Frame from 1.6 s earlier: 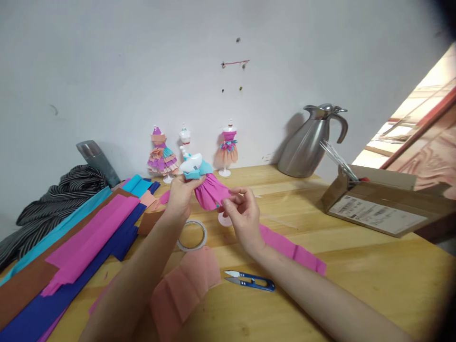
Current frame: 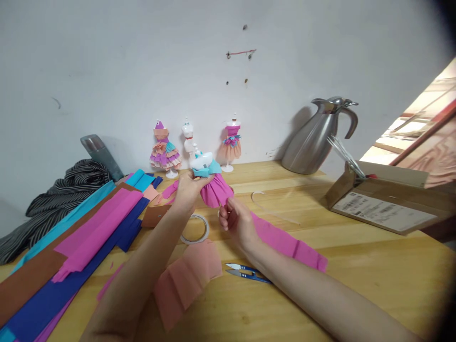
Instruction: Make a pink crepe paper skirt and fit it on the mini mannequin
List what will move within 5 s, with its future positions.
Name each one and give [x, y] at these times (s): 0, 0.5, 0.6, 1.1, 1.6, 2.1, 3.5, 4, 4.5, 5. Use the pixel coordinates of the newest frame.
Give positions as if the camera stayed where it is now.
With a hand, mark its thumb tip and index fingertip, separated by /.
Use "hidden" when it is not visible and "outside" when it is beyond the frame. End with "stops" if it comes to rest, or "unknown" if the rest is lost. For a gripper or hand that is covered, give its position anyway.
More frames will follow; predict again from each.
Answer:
mini mannequin with blue top and pink crepe skirt: [213, 185] [210, 187] [209, 185] [212, 186] [218, 177] [221, 181] [221, 183] [219, 185] [211, 183] [217, 185]
left hand: [218, 176]/[212, 171] [215, 178]/[211, 172] [213, 179]/[209, 170] [219, 181]/[221, 161] [196, 189]/[196, 193] [217, 196]/[211, 195] [212, 194]/[206, 196] [205, 190]/[201, 190] [203, 188]/[199, 187] [207, 189]/[205, 187]
right hand: [227, 197]/[229, 209] [222, 206]/[221, 213] [230, 198]/[230, 205] [205, 198]/[205, 194] [210, 199]/[210, 194] [212, 202]/[217, 213] [214, 204]/[219, 213] [213, 206]/[217, 215] [225, 202]/[222, 201] [233, 185]/[238, 185]

